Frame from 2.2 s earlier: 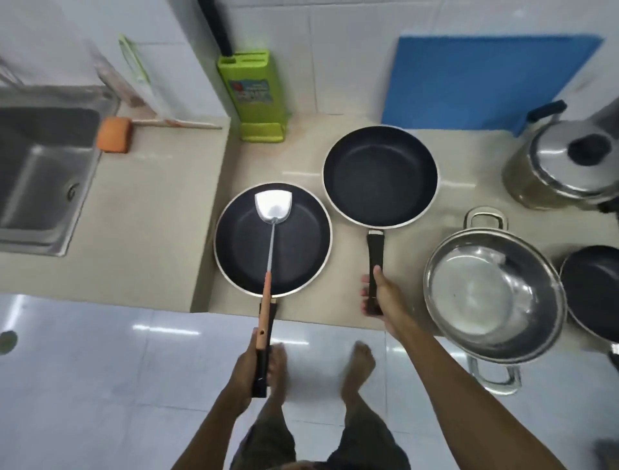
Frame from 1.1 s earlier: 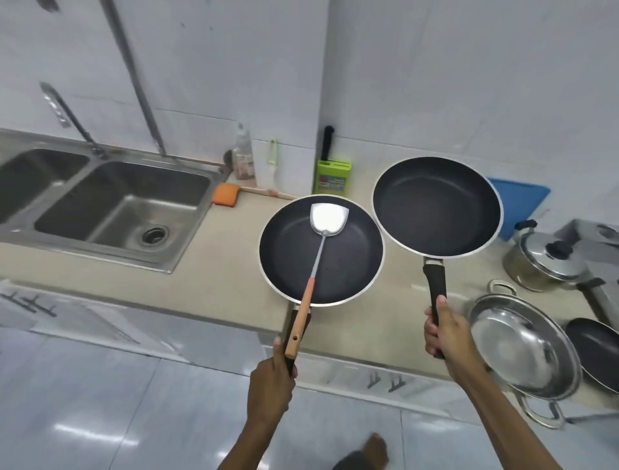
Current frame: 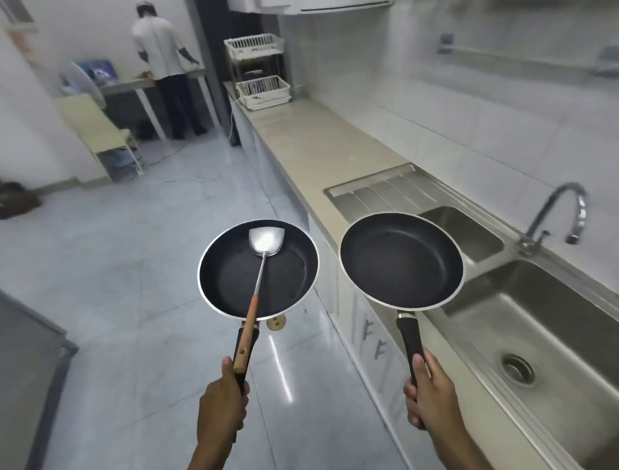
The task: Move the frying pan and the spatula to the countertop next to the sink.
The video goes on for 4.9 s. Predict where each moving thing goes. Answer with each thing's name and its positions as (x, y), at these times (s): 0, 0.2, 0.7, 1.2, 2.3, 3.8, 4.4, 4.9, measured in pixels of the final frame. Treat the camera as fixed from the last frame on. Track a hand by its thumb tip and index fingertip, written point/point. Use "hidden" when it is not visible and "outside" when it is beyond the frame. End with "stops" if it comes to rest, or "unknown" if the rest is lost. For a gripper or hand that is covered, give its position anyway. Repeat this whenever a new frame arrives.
large black frying pan: (258, 269) (245, 243) (264, 194) (295, 166) (348, 161) (354, 161) (356, 155) (363, 146)
metal spatula with wooden handle: (257, 287) (234, 230) (233, 148) (277, 113) (309, 104) (315, 104) (310, 101) (303, 108)
large black frying pan: (401, 262) (362, 222) (330, 169) (341, 143) (351, 138) stops
left hand: (223, 356)/(247, 396) (212, 299)/(234, 330) (223, 202)/(232, 222) (262, 154)/(265, 170) (296, 130)/(295, 143) (304, 130)/(299, 141) (303, 126)/(296, 136) (275, 144)/(268, 151)
right hand: (414, 354)/(402, 346) (367, 290)/(357, 288) (315, 205)/(311, 202) (322, 165)/(320, 162) (316, 148)/(320, 149) (319, 143)/(321, 147) (318, 143)/(316, 147) (279, 161)/(279, 165)

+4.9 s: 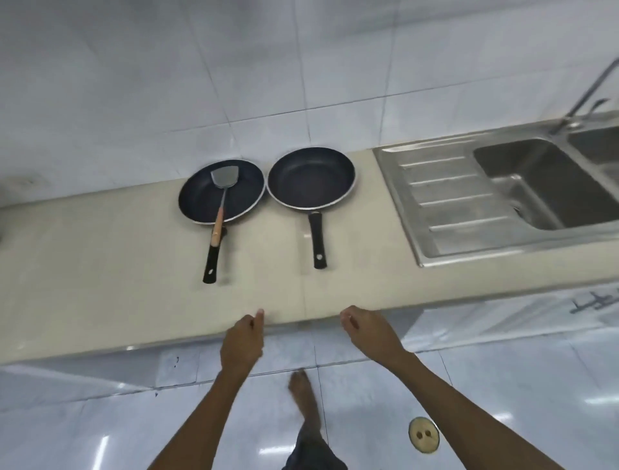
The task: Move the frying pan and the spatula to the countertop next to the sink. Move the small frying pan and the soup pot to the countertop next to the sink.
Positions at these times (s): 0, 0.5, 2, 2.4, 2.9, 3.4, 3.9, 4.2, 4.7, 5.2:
left hand: (261, 311)/(259, 337) outside/(586, 320) outside outside outside outside outside outside outside outside
right hand: (346, 318)/(344, 323) outside outside outside outside outside outside outside outside outside

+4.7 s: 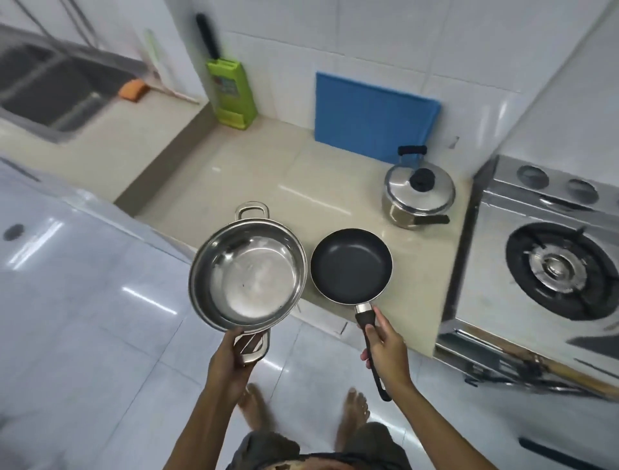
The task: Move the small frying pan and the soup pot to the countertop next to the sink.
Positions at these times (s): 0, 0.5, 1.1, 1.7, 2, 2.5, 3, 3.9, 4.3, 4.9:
open two-handled steel pot: (249, 276) (49, 269) outside outside outside outside outside outside outside outside
small black frying pan: (351, 266) (194, 212) (42, 151) outside outside outside outside outside outside outside
left hand: (248, 330)/(254, 326) (50, 322)/(63, 318) outside outside outside outside outside outside outside outside
right hand: (369, 330)/(372, 307) (198, 271)/(203, 248) (48, 189)/(51, 171) outside outside outside outside outside outside outside

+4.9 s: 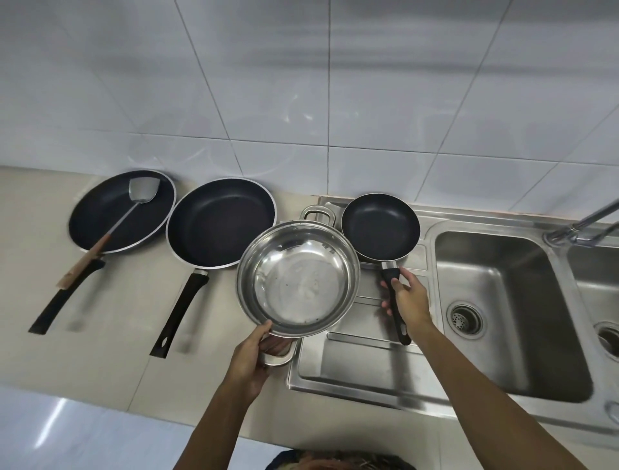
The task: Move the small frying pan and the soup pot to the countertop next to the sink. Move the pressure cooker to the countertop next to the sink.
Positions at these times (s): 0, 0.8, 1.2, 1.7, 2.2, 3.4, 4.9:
left hand: (275, 324)/(287, 327) (269, 344)/(275, 346) (310, 420)/(314, 416) outside outside outside outside
right hand: (394, 282)/(395, 267) (400, 327)/(399, 319) (437, 393)/(430, 377) outside outside outside outside

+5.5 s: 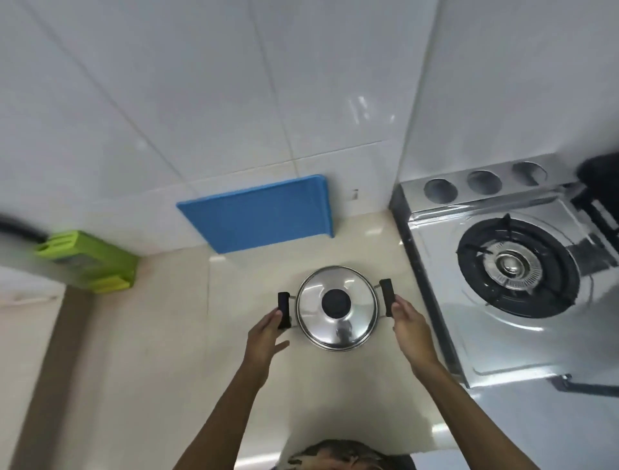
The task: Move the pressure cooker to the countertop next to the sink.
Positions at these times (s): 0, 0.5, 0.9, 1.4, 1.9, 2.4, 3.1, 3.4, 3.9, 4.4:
lidded steel pressure cooker with black handles: (337, 308) (244, 407) outside outside outside outside outside outside outside outside
left hand: (281, 315)/(285, 313) (167, 466)/(174, 447) outside unknown
right hand: (395, 304)/(391, 298) (292, 385)/(290, 374) outside outside outside outside outside outside outside outside

